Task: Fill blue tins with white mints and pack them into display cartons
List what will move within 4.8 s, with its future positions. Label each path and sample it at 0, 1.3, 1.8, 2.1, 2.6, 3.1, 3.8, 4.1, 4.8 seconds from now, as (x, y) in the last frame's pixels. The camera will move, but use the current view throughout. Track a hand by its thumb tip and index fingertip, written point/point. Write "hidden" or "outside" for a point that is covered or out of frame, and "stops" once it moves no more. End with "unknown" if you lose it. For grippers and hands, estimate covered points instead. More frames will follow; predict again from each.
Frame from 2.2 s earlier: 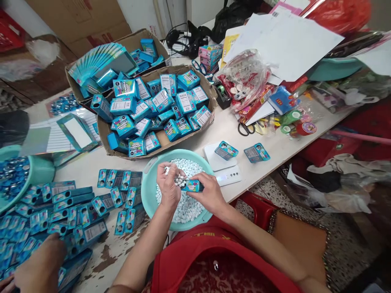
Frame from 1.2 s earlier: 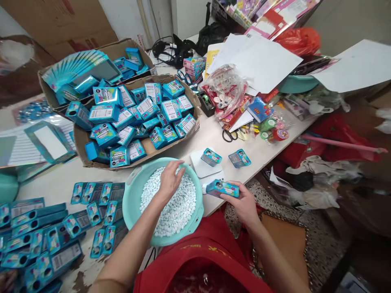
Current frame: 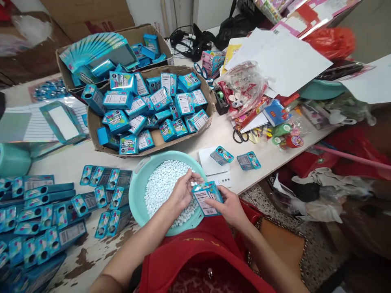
blue mint tin: (208, 198) (198, 188) (221, 193) (235, 195) (241, 195) (249, 196) stops
left hand: (192, 167)/(198, 176) (200, 197)/(203, 184) (190, 177)/(189, 178) (176, 168)/(177, 172) (216, 130)/(213, 144) (226, 124)/(221, 137) (225, 123)/(221, 135) (225, 123)/(222, 134) (198, 152)/(194, 161)
right hand: (205, 199)/(207, 192) (224, 181)/(229, 172) (223, 199)/(224, 189) (237, 200)/(238, 192) (243, 200)/(243, 193) (250, 201)/(250, 195) (250, 201)/(250, 196) (251, 202)/(250, 196) (252, 203)/(252, 198)

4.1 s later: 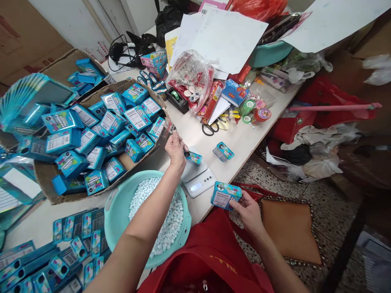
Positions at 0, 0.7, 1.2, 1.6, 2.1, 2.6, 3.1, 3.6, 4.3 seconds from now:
blue mint tin: (226, 196) (229, 196) (233, 195) (232, 198) (230, 196) (229, 196) (230, 196) (235, 198) (206, 177)
left hand: (175, 129)/(180, 140) (156, 170)/(157, 180) (163, 178)/(165, 179) (171, 166)/(172, 168) (162, 205)/(163, 207) (168, 179)/(166, 179) (184, 151)/(187, 149) (169, 163)/(167, 162) (187, 160)/(195, 150)
right hand: (229, 199)/(230, 192) (232, 199)/(234, 192) (236, 197)/(239, 191) (236, 201)/(238, 195) (233, 199)/(235, 193) (232, 199)/(234, 192) (234, 198)/(235, 192) (239, 201)/(241, 196) (209, 182)/(212, 173)

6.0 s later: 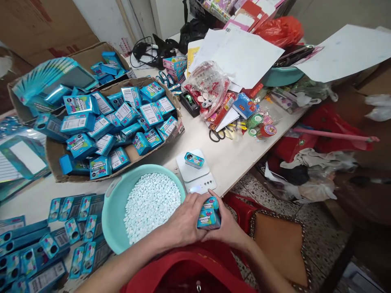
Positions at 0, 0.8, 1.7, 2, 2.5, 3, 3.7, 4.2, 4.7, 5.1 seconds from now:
blue mint tin: (210, 204) (227, 206) (228, 199) (233, 200) (233, 197) (235, 199) (233, 201) (234, 193) (233, 155) (206, 136)
blue mint tin: (208, 218) (224, 220) (226, 211) (231, 211) (231, 209) (233, 211) (230, 215) (230, 204) (229, 163) (204, 143)
blue mint tin: (194, 160) (194, 160) (194, 160) (194, 160) (194, 160) (194, 160) (194, 160) (194, 160) (215, 141) (202, 130)
left hand: (204, 229)/(211, 197) (147, 188)/(149, 194) (172, 145)/(174, 159) (184, 134)/(183, 146) (182, 134)/(183, 145) (159, 154)/(159, 163) (154, 184)/(152, 192) (172, 176)/(173, 167) (212, 144)/(215, 135) (193, 134)/(201, 125)
right hand: (204, 244)/(208, 193) (218, 228)/(228, 203) (218, 221)/(229, 200) (223, 219)/(233, 201) (223, 217)/(233, 199) (224, 219)/(235, 201) (221, 222)/(234, 203) (222, 211)/(233, 195) (220, 168)/(231, 157) (198, 151)/(208, 132)

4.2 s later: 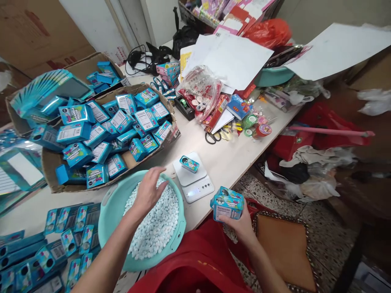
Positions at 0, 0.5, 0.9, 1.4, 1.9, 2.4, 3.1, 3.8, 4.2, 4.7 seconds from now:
blue mint tin: (231, 195) (229, 157) (202, 139) (193, 133) stops
blue mint tin: (227, 208) (225, 165) (200, 146) (193, 141) stops
blue mint tin: (189, 164) (211, 144) (198, 133) (189, 128) stops
white paper sheet with handwritten notes: (239, 62) (239, 62) (239, 62) (239, 62) (239, 62) (244, 55) (243, 162) (238, 160) stops
slim white pen: hidden hidden hidden hidden hidden (219, 128) (178, 149) (231, 164) (238, 172) (245, 170)
left hand: (168, 181)/(169, 171) (208, 146)/(211, 138) (189, 138)/(197, 128) (194, 145)/(198, 139) (222, 134)/(222, 135) (220, 126)/(222, 125) (186, 147)/(178, 148) (223, 168)/(221, 166) (227, 166)/(229, 158) (234, 180)/(233, 185)
right hand: (220, 215)/(231, 197) (217, 171)/(228, 159) (195, 154)/(204, 134) (215, 153)/(214, 146) (249, 95)/(251, 93) (255, 62)/(252, 67) (267, 160)/(262, 159) (229, 175)/(230, 180) (239, 177)/(243, 182) (239, 171)/(235, 175)

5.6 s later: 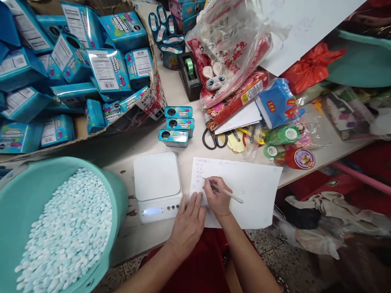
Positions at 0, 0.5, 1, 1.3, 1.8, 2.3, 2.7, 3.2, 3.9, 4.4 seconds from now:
slim white pen: (225, 192) (220, 192) (225, 192) (224, 191) (223, 190) (234, 186) (245, 187) (241, 193) (251, 196) (251, 220)
left hand: (198, 212)/(202, 211) (198, 213)/(202, 211) (197, 213)/(201, 211) (197, 213)/(201, 211) (197, 213)/(201, 211) (198, 212)/(201, 211) (198, 208)/(201, 207) (195, 201)/(197, 198) (192, 201)/(189, 199) (203, 215)/(197, 206)
right hand: (207, 179)/(207, 181) (204, 180)/(203, 182) (208, 180)/(206, 181) (208, 179)/(207, 180) (208, 179)/(207, 180) (214, 178)/(215, 180) (225, 179)/(226, 180) (223, 183)/(224, 184) (231, 186)/(231, 183) (230, 216)/(225, 209)

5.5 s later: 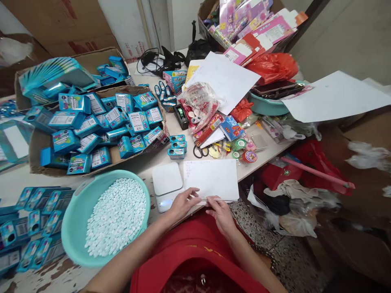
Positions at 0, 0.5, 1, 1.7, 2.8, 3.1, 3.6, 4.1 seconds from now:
white paper sheet with handwritten notes: (211, 181) (210, 185) (222, 158) (233, 82) (232, 86) stops
slim white pen: (215, 199) (246, 190) (258, 163) (274, 73) hidden hidden hidden hidden
left hand: (198, 196)/(199, 191) (204, 163)/(206, 163) (240, 141)/(235, 148) (237, 82)/(241, 75) (186, 183)/(187, 183) (189, 184)/(189, 183) (184, 181)/(185, 178) (175, 158)/(180, 140)
right hand: (208, 198)/(208, 199) (238, 195)/(234, 196) (247, 168)/(247, 153) (262, 85)/(262, 88) (230, 116)/(229, 121) (212, 166)/(212, 165) (211, 159)/(210, 158) (201, 170)/(204, 164)

